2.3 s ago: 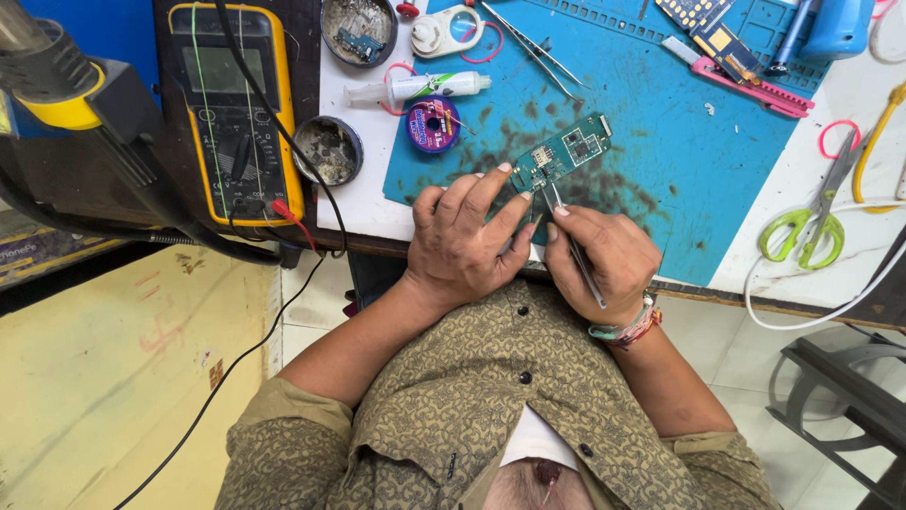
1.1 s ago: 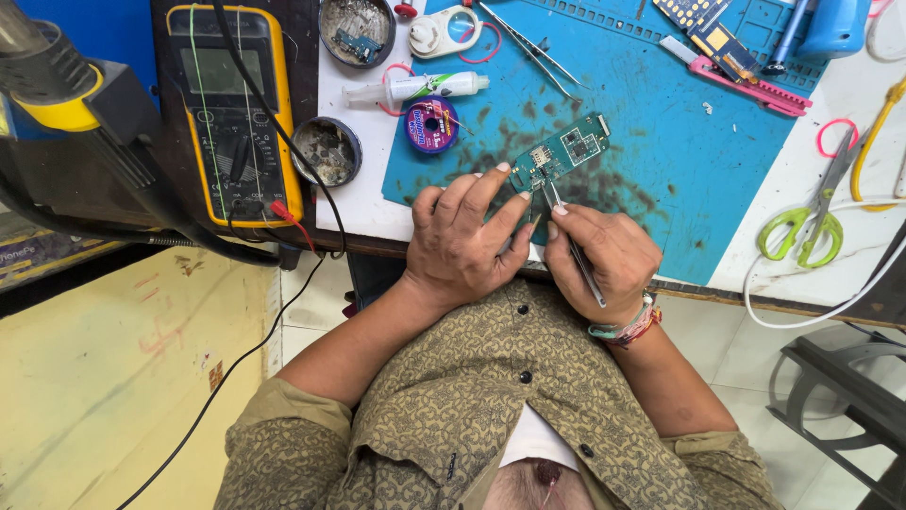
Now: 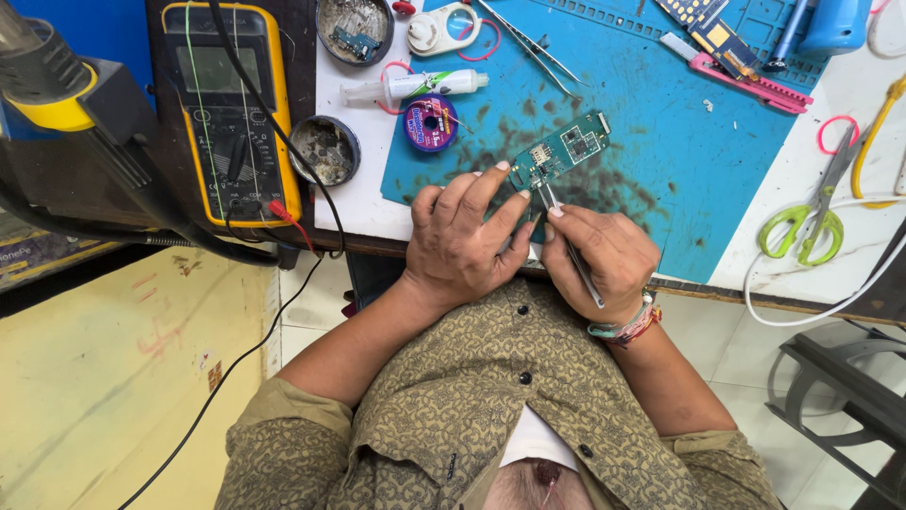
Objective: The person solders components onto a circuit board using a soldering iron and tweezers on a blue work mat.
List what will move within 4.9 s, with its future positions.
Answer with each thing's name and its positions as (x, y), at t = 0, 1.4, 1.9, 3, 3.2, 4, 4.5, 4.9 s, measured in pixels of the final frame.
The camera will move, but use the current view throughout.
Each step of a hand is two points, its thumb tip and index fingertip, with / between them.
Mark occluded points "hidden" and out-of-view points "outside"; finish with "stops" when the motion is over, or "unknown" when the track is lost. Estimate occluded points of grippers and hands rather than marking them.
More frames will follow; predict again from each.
silver straight tweezers: (571, 245) (605, 247) (602, 247) (574, 243) stops
left hand: (526, 225)/(522, 192) outside outside (524, 222)/(516, 186) stops
right hand: (553, 228)/(556, 212) (587, 222)/(594, 213) (584, 224)/(590, 215) (555, 223)/(563, 213) stops

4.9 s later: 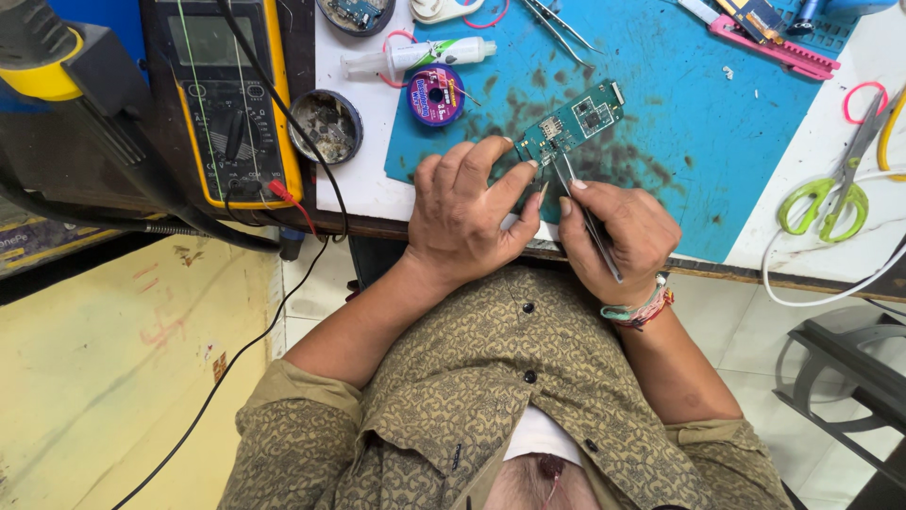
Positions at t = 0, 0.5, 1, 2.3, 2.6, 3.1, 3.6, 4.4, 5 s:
silver straight tweezers: (589, 220) (590, 219) (592, 220) (595, 220) (592, 225) (590, 226) (590, 227) (722, 125) (727, 140)
left hand: (534, 199)/(527, 164) (536, 200)/(528, 167) (536, 198)/(529, 165) (537, 200)/(529, 166) (537, 200)/(529, 165) (537, 200)/(530, 166) (537, 199)/(529, 165) (539, 193)/(533, 170) (536, 211)/(534, 194)
right hand: (568, 202)/(575, 187) (572, 201)/(579, 186) (574, 199)/(582, 187) (577, 200)/(585, 187) (574, 203)/(581, 191) (572, 207)/(577, 194) (575, 205)/(581, 193) (671, 183)/(716, 152) (652, 199)/(675, 189)

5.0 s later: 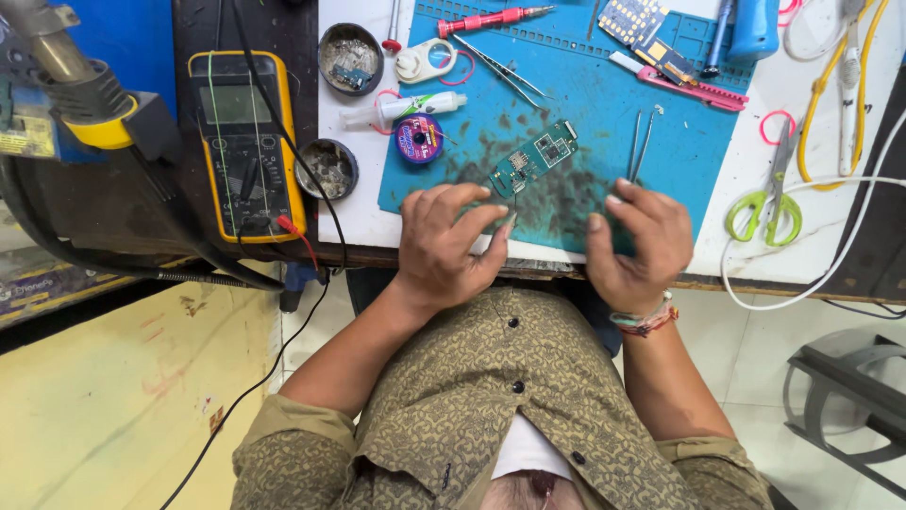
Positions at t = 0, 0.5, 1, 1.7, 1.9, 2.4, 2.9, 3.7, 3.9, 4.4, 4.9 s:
silver straight tweezers: (640, 147) (640, 147) (640, 147) (640, 147) (635, 166) (540, 262) (448, 207) (446, 208) (450, 207) (452, 198) (448, 199)
black-handled soldering iron: hidden hidden (234, 26) (688, 195) (663, 201) (577, 260) (633, 205) (613, 202) (613, 202) (599, 207) (575, 216)
left hand: (502, 229)/(498, 213) outside (259, 15)/outside (530, 262)/(548, 242) (483, 249)/(483, 237) (508, 266)/(534, 229) (465, 217)/(463, 197) (469, 212)/(467, 198) (471, 212)/(469, 198) (477, 201)/(474, 191) (473, 200)/(466, 188)
right hand: (602, 214)/(618, 203) (598, 211)/(613, 202) (599, 211)/(614, 201) (642, 201)/(670, 185) (625, 204)/(651, 190) (558, 277)/(563, 279) (583, 243)/(620, 211) (569, 227)/(595, 206) (569, 227)/(594, 206) (579, 241)/(591, 201) (560, 237)/(577, 208)

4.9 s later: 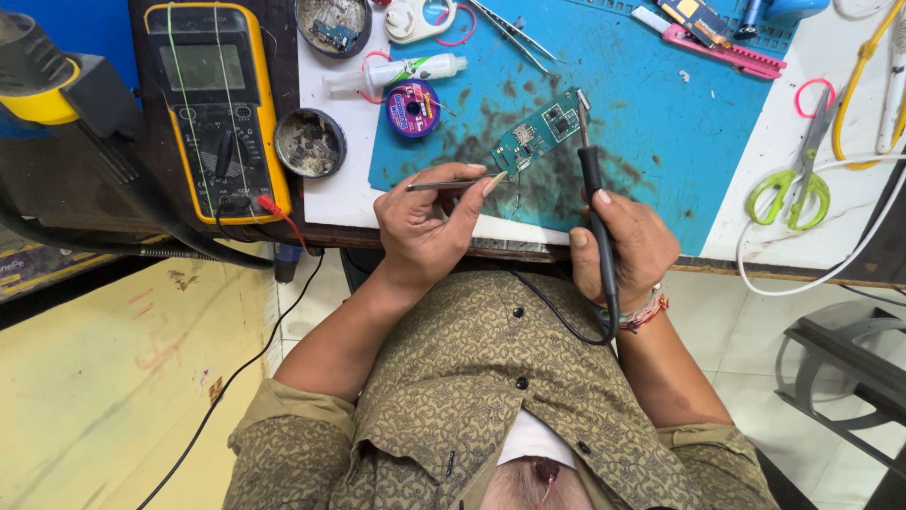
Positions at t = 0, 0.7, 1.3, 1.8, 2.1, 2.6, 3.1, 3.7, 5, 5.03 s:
black-handled soldering iron: (596, 201) (593, 206) (567, 249) (561, 248) stops
right hand: (578, 223)/(599, 192) (575, 220)/(596, 199) (554, 236)/(568, 236) (548, 235)/(562, 238) (548, 235)/(561, 237) (549, 236)/(564, 239) stops

